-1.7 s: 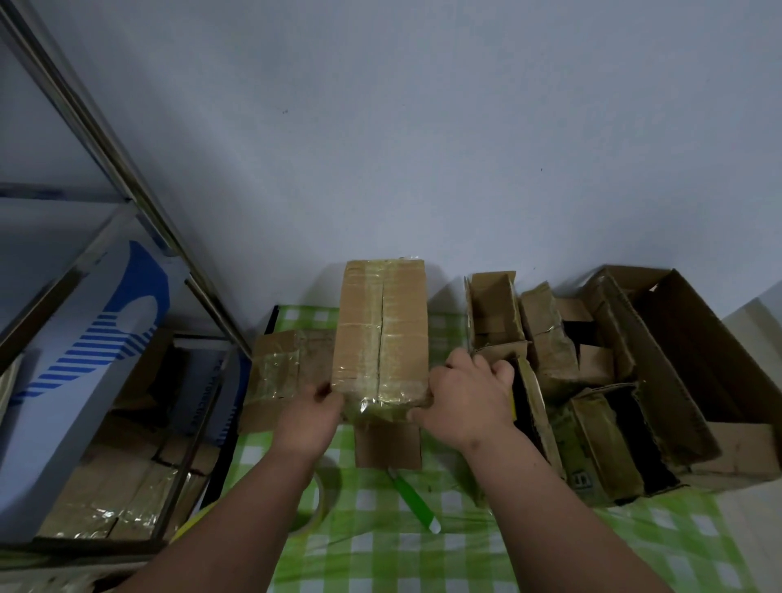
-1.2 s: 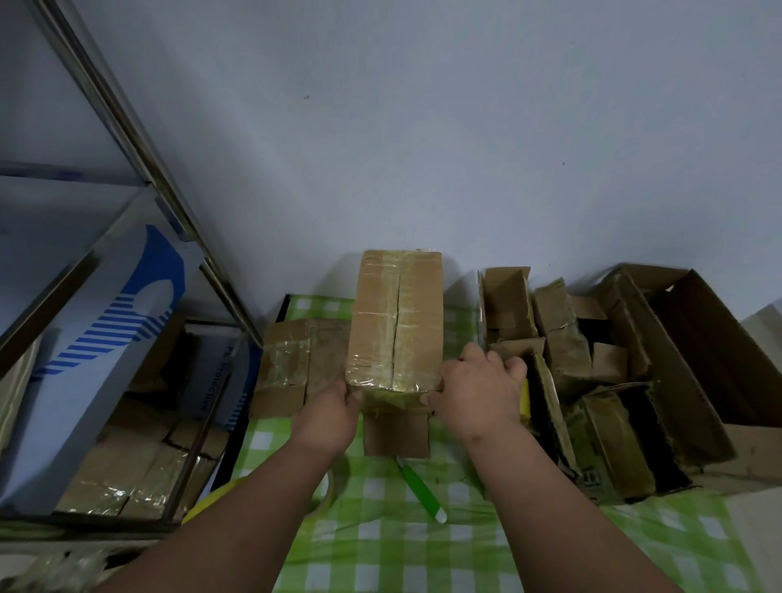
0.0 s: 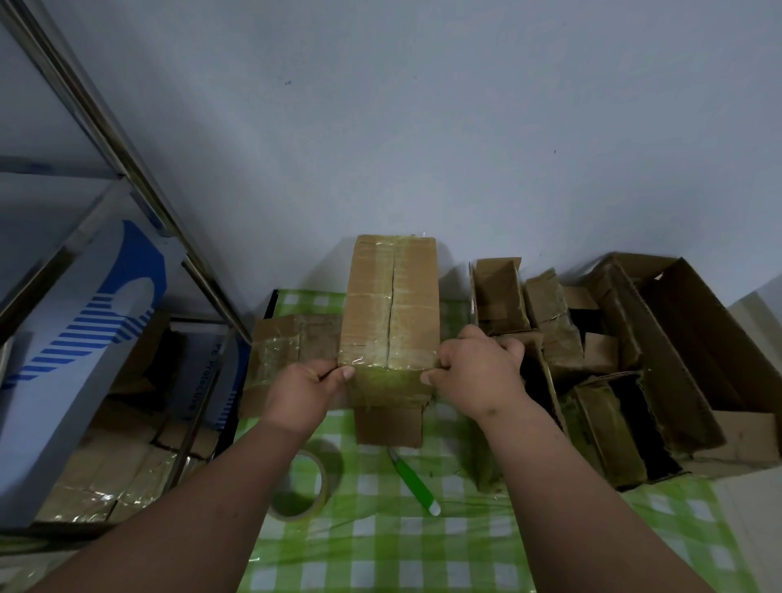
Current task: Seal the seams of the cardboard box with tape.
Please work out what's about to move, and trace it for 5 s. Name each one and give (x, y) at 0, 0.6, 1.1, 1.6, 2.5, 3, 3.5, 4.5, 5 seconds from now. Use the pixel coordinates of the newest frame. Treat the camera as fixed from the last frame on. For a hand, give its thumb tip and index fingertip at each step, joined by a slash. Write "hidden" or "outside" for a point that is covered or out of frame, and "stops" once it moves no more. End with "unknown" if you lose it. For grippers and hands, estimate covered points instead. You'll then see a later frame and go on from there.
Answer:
taped cardboard box: (390, 315) (388, 324) (408, 334) (408, 324) (404, 326) (407, 326) (414, 330) stops
yellow tape roll: (483, 400) (412, 420) (382, 432) (376, 437) (375, 462) (366, 463) (376, 455) (383, 453) (390, 467)
green utility knife: (415, 484) (415, 484) (415, 484) (415, 484) hidden hidden hidden (427, 440) (402, 428)
left hand: (350, 369)/(353, 376) (309, 337)/(315, 325) (392, 391)/(315, 320) (373, 374)/(319, 299) (355, 393)/(355, 342) (362, 390)/(346, 330) (370, 400)/(366, 426) (374, 424)/(376, 407) (380, 434)/(376, 417)
right hand: (420, 369)/(439, 375) (381, 386)/(401, 402) (392, 413)/(384, 414) (370, 414)/(387, 388) (377, 441)/(393, 467) (376, 448)/(374, 467) (400, 468)/(391, 465) (421, 450)/(427, 441) (399, 434)/(396, 418)

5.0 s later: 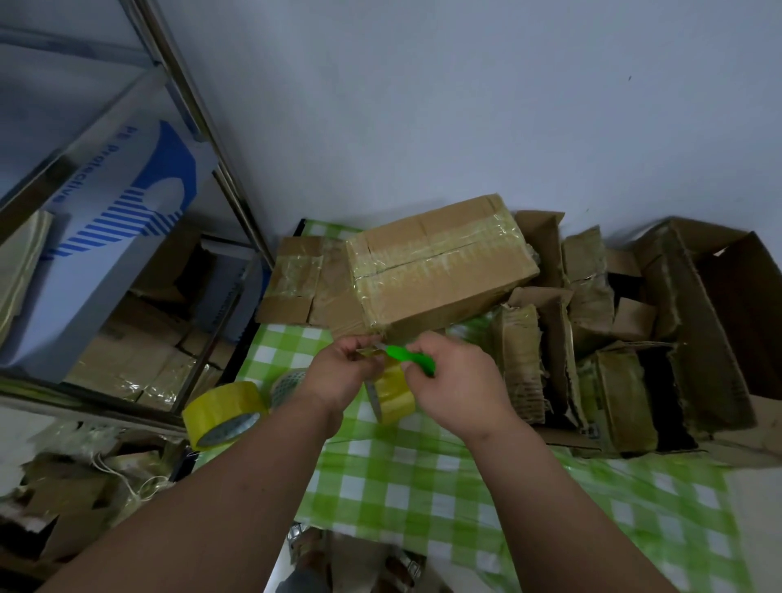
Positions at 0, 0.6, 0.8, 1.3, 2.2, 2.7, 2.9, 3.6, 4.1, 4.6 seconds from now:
taped cardboard box: (440, 267) (437, 264) (436, 263) (439, 255) (439, 255) (439, 255) (439, 255) (439, 255) (426, 252) (426, 246)
yellow tape roll: (391, 394) (392, 391) (392, 392) (383, 385) (374, 391) (391, 391) (392, 404) (417, 400) (482, 296) (496, 297)
green utility knife: (408, 358) (399, 346) (396, 345) (425, 358) (399, 423) stops
left hand: (386, 362)/(385, 345) (388, 358)/(385, 341) (388, 365)/(385, 340) (376, 369)/(373, 335) (380, 355)/(391, 344) (393, 341)/(405, 282) (384, 336)/(389, 280) (361, 322)/(337, 274) (373, 282)/(357, 255) (368, 277)/(357, 225)
right hand: (405, 359)/(404, 345) (395, 344)/(399, 337) (394, 340)/(399, 336) (427, 363)/(428, 348) (383, 366)/(386, 364) (393, 360)/(386, 332) (389, 368)/(384, 352) (417, 338)/(420, 358) (500, 233)/(491, 254) (501, 242)/(502, 256)

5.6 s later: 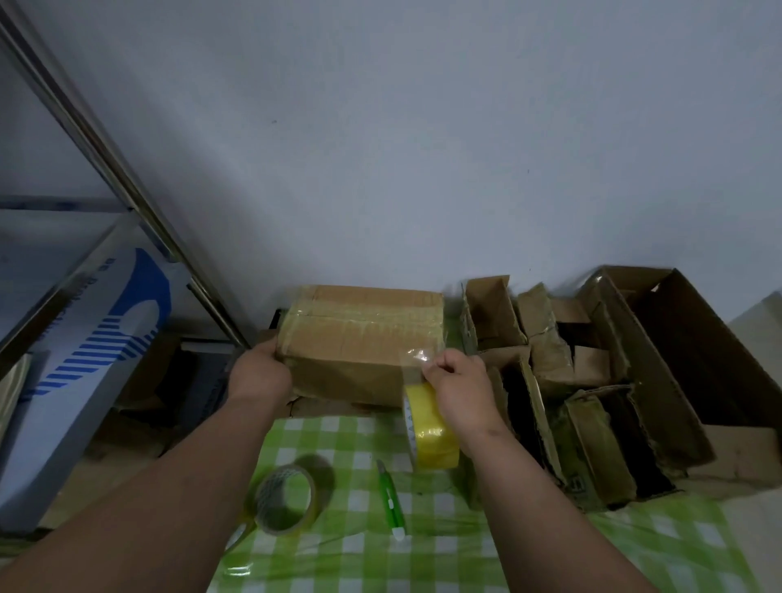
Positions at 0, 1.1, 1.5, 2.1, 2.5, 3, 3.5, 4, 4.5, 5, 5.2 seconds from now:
taped cardboard box: (362, 342) (355, 338) (354, 343) (394, 345) stops
yellow tape roll: (429, 425) (395, 418) (423, 428) (440, 404) (451, 376) (451, 376) (450, 365) (459, 353) (475, 368) (459, 400) (445, 423)
left hand: (274, 373)/(288, 343) (294, 326)/(281, 341) (287, 339)/(260, 318) (418, 314)/(424, 329) (444, 291)/(440, 321) (446, 317)/(440, 317) (445, 304)/(444, 305) (457, 298)/(446, 301) (463, 277)/(458, 284) (453, 273)/(451, 279) (456, 271)/(453, 278)
right hand: (426, 361)/(425, 377) (415, 367)/(413, 386) (434, 375)/(428, 392) (454, 341)/(449, 354) (460, 316)/(454, 327) (449, 312)/(444, 327) (445, 305)/(483, 306) (469, 316)/(459, 340) (482, 350)/(476, 358) (465, 388)/(459, 380) (458, 412)/(446, 410)

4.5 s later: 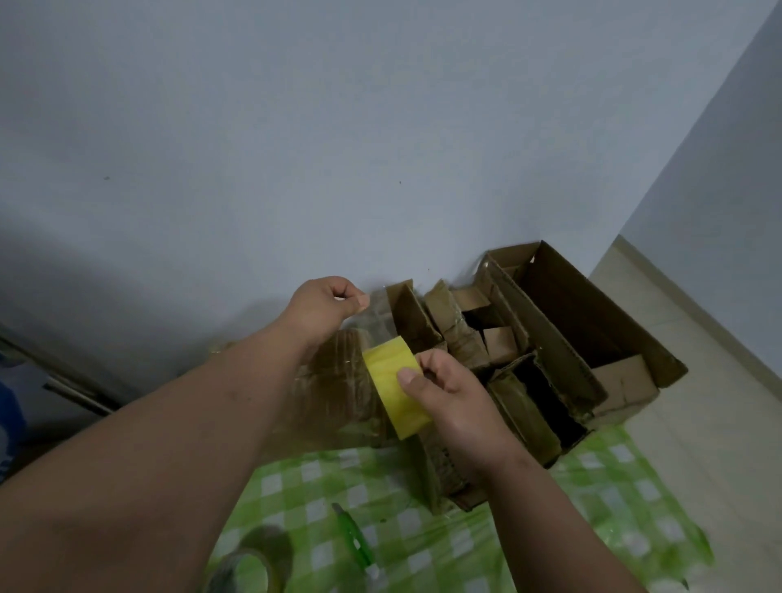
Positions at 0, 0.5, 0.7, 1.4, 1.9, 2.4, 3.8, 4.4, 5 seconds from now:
taped cardboard box: (315, 394) (315, 394) (315, 394) (315, 394) (315, 394) (315, 394) (301, 383) stops
yellow tape roll: (397, 386) (390, 422) (383, 450) (377, 459) stops
left hand: (366, 297)/(363, 305) (356, 294)/(355, 301) (358, 292)/(357, 300) (364, 303)/(359, 312) (367, 311)/(362, 326) (369, 315)/(369, 325) (355, 323)/(363, 319) (356, 323)/(360, 320) (357, 322)/(355, 327)
right hand: (397, 370)/(395, 378) (391, 412)/(384, 404) (389, 439)/(380, 438) (376, 451)/(375, 445) (376, 455)/(379, 456) (377, 453)/(378, 451) (356, 326)/(370, 319) (362, 324)/(366, 314) (365, 369)/(384, 346)

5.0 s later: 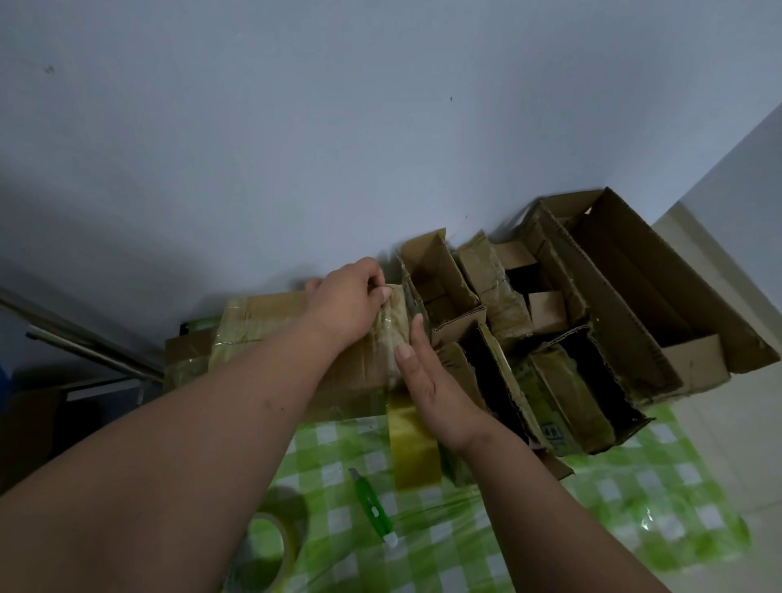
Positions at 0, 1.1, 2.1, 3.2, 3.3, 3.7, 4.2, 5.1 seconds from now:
yellow tape roll: (414, 441) (416, 448) (410, 448) stops
green utility knife: (373, 507) (373, 507) (373, 507) (373, 507) (373, 507) (373, 507) (367, 513) (428, 389)
left hand: (386, 280)/(383, 286) (403, 362)/(396, 309) (401, 375)/(405, 322) (391, 391)/(378, 379) (398, 394)/(394, 385) (390, 388)/(394, 386) (391, 395)/(393, 395) (392, 385)/(394, 389)
right hand: (399, 343)/(416, 310) (415, 379)/(409, 343) (397, 433)/(395, 447) (400, 443)/(407, 464) (404, 449)/(409, 469) (402, 504)/(401, 508) (396, 518)/(391, 487) (439, 391)/(427, 360)

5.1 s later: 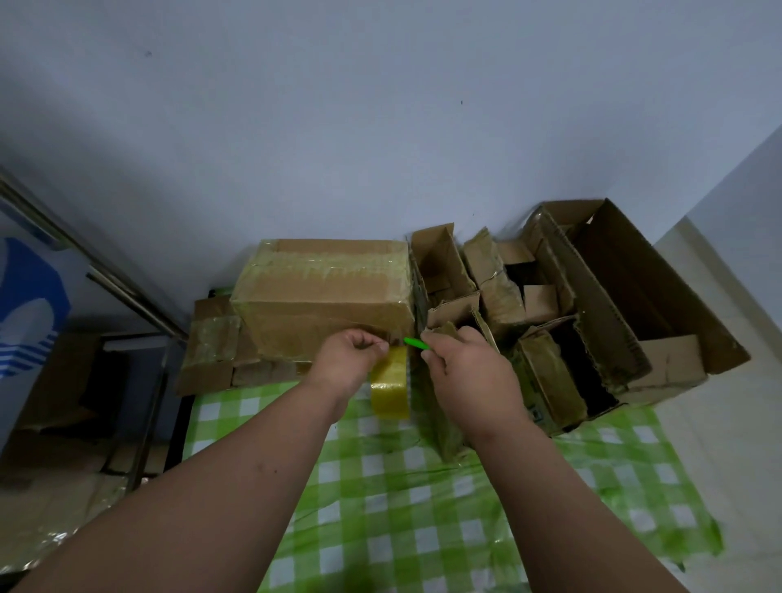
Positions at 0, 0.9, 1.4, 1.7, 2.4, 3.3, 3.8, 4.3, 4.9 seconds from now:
taped cardboard box: (325, 297) (325, 280) (325, 280) (325, 280) (325, 280) (325, 280) (329, 278) (326, 286) (327, 285)
yellow tape roll: (390, 383) (376, 367) (346, 379) (344, 393) (348, 427) (348, 470) (349, 451) stops
green utility knife: (417, 344) (426, 338) (406, 401) (394, 421) hidden hidden (396, 426) stops
left hand: (387, 345)/(388, 347) (374, 348)/(372, 354) (344, 354)/(344, 356) (341, 363)/(341, 366) (355, 383)/(356, 387) (350, 448)/(339, 410) (329, 264)/(314, 222) (330, 272)/(327, 247) (332, 277)/(328, 251)
right hand: (426, 346)/(419, 323) (427, 336)/(422, 328) (414, 420)/(410, 416) (395, 437)/(401, 411) (357, 388)/(358, 382) (366, 423)/(360, 419) (383, 306)/(399, 282) (381, 280)/(395, 245) (381, 296)/(402, 259)

